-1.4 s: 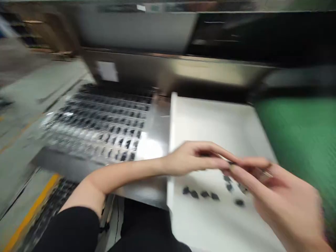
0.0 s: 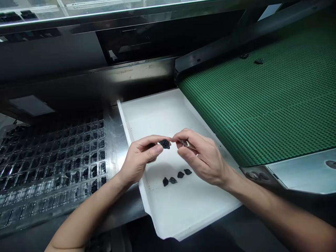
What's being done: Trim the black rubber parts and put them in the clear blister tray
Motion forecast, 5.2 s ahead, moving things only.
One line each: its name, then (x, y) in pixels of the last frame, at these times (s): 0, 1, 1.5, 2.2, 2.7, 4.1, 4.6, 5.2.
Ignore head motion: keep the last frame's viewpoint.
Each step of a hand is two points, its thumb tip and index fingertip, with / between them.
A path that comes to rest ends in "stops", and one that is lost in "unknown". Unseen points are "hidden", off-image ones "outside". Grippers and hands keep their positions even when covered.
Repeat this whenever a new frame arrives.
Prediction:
metal utility knife: (188, 146) (177, 148) (182, 147) (178, 157) (175, 156) (194, 148) (200, 149) (195, 146)
black rubber part: (165, 144) (165, 146) (166, 148) (156, 148) hidden hidden hidden (151, 151)
black rubber part: hidden hidden hidden (156, 139) (161, 147) (168, 148) (173, 150) (167, 147)
left hand: (164, 146)/(168, 139) (163, 145)/(166, 141) (164, 146)/(169, 140) (155, 136)/(159, 139) (158, 139)/(162, 142) (167, 145)/(174, 144) (168, 147)/(174, 144) (167, 148)/(169, 139)
right hand: (178, 146)/(173, 143) (175, 150)/(169, 135) (177, 148)/(171, 137) (166, 157)/(164, 145) (168, 152)/(166, 147) (171, 153)/(176, 145) (174, 148)/(176, 146) (174, 147)/(174, 143)

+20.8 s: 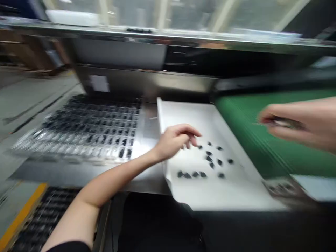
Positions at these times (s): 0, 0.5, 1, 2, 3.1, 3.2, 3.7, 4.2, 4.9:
metal utility knife: hidden (270, 176) (247, 141) (217, 131) (219, 133) (219, 133) (216, 137) (208, 131) (205, 135)
black rubber part: hidden (235, 162) (224, 138) (199, 129) (196, 131) (197, 132) (194, 132) stops

